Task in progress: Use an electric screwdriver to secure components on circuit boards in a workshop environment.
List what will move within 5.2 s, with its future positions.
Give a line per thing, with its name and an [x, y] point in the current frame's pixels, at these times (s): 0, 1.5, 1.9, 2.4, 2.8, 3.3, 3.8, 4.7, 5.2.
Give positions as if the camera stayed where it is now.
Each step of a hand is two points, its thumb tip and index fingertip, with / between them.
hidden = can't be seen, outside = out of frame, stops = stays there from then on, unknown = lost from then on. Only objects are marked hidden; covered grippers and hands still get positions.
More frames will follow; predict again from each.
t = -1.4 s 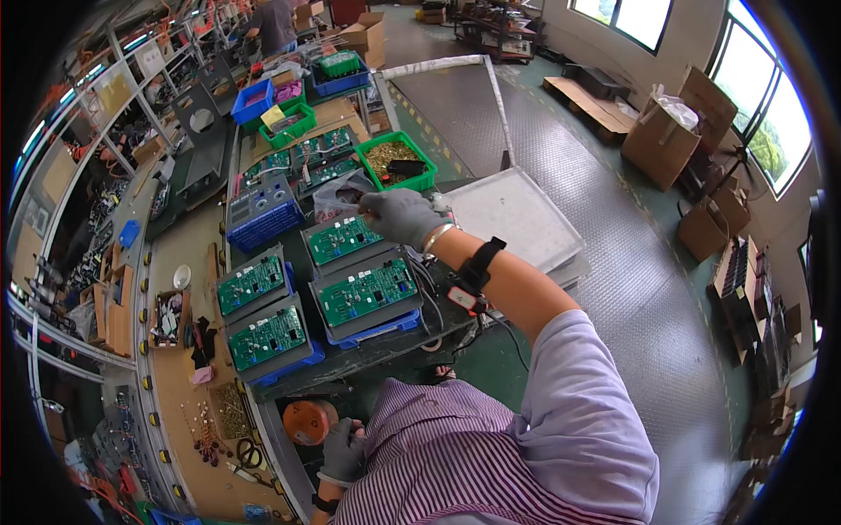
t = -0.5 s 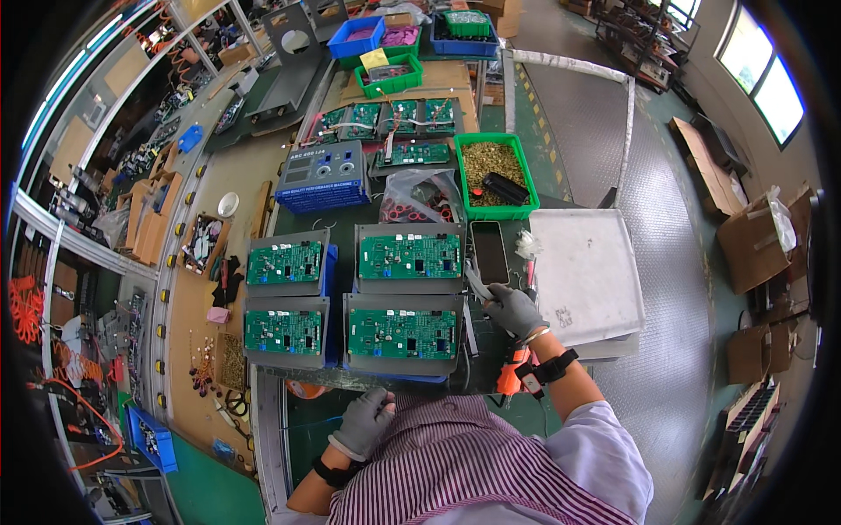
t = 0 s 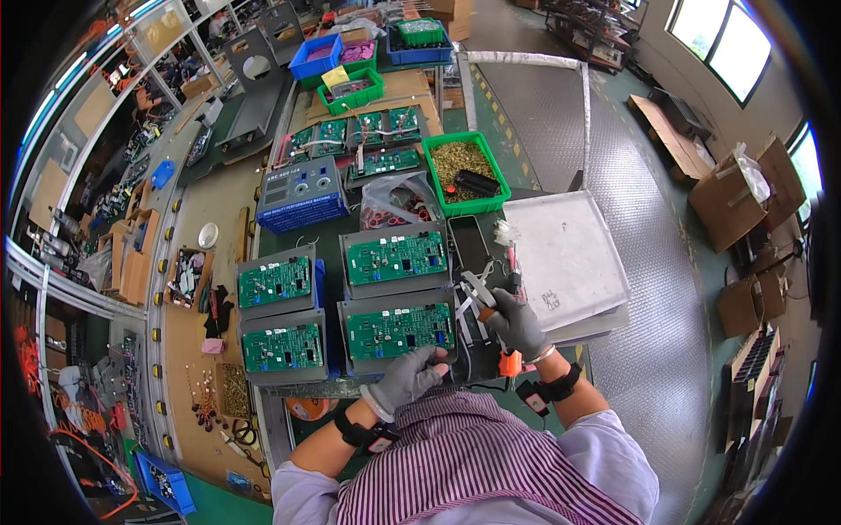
grey flat ribbon cable: [478, 290] [433, 342] [431, 337] [446, 339] [449, 342] [437, 335] stops
grey flat ribbon cable: hidden [375, 364] [359, 361] [368, 360] [388, 361] [401, 331] [426, 276] [433, 263] [442, 261]
grey flat ribbon cable: hidden hidden hidden hidden hidden hidden [419, 363] [345, 386] [306, 386]
left hand: [444, 367]/[444, 361] [393, 382]/[407, 380] [380, 375]/[387, 364] [378, 381]/[390, 385] [394, 384]/[405, 384] [400, 352]/[419, 369] [420, 328]/[434, 322] [356, 388]/[369, 381] [314, 390]/[328, 387]
right hand: [487, 314]/[485, 300] [437, 333]/[431, 332] [445, 302]/[444, 296] [439, 304]/[441, 300] [442, 305]/[444, 300] [421, 307]/[411, 298] [433, 242]/[427, 235] [432, 231]/[429, 225] [441, 229]/[441, 225]

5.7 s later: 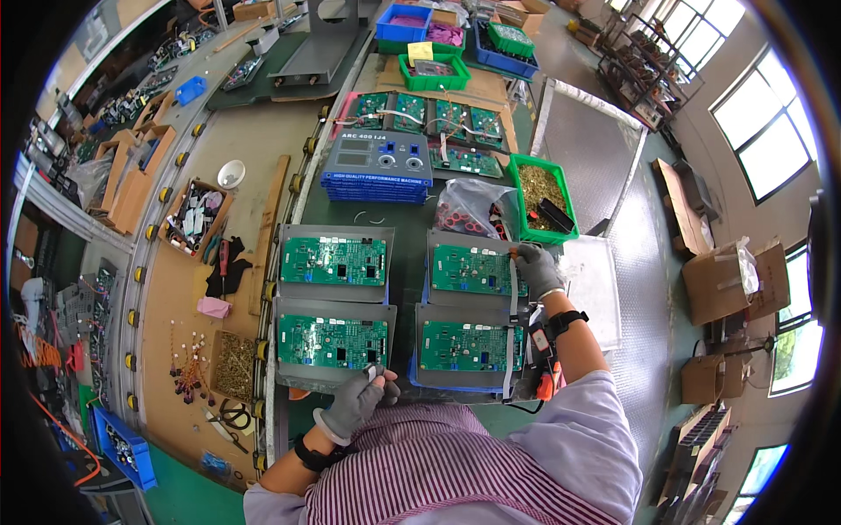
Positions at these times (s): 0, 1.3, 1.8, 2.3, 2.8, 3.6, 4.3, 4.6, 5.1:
grey flat ribbon cable: [372, 374] [368, 357] [367, 360] [360, 363] [370, 361] stops
left hand: [380, 379]/[392, 380] [373, 388]/[379, 388] [370, 392]/[373, 392] [357, 393]/[352, 395] [361, 370]/[342, 351] [376, 355]/[352, 316] [371, 328]/[369, 318] stops
right hand: [514, 257]/[514, 249] [380, 326]/[379, 317] [378, 324]/[379, 318] [363, 324]/[362, 317] [372, 318]/[371, 311] [384, 315]/[385, 310] [384, 322]/[381, 314] stops

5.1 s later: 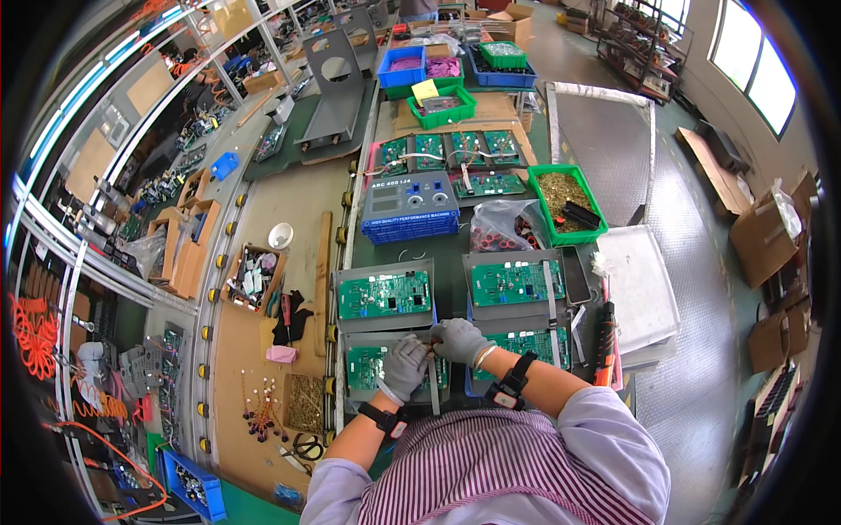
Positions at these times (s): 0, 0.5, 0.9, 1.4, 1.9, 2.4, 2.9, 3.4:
grey flat ribbon cable: [432, 381] [436, 380] [434, 379] [431, 378] [428, 372] [426, 366] [423, 360] [423, 360]
left hand: [428, 354]/[426, 346] [427, 350]/[425, 341] [424, 350]/[424, 342] [421, 353]/[420, 340] [453, 363]/[453, 345] [484, 371]/[481, 333] [469, 390]/[465, 364] [470, 389]/[466, 364]
right hand: [436, 345]/[435, 339] [466, 321]/[451, 311] [469, 348]/[458, 335] [479, 347]/[464, 332] [476, 379]/[459, 336] [516, 344]/[502, 320] [553, 278]/[572, 253] [556, 278]/[576, 254]

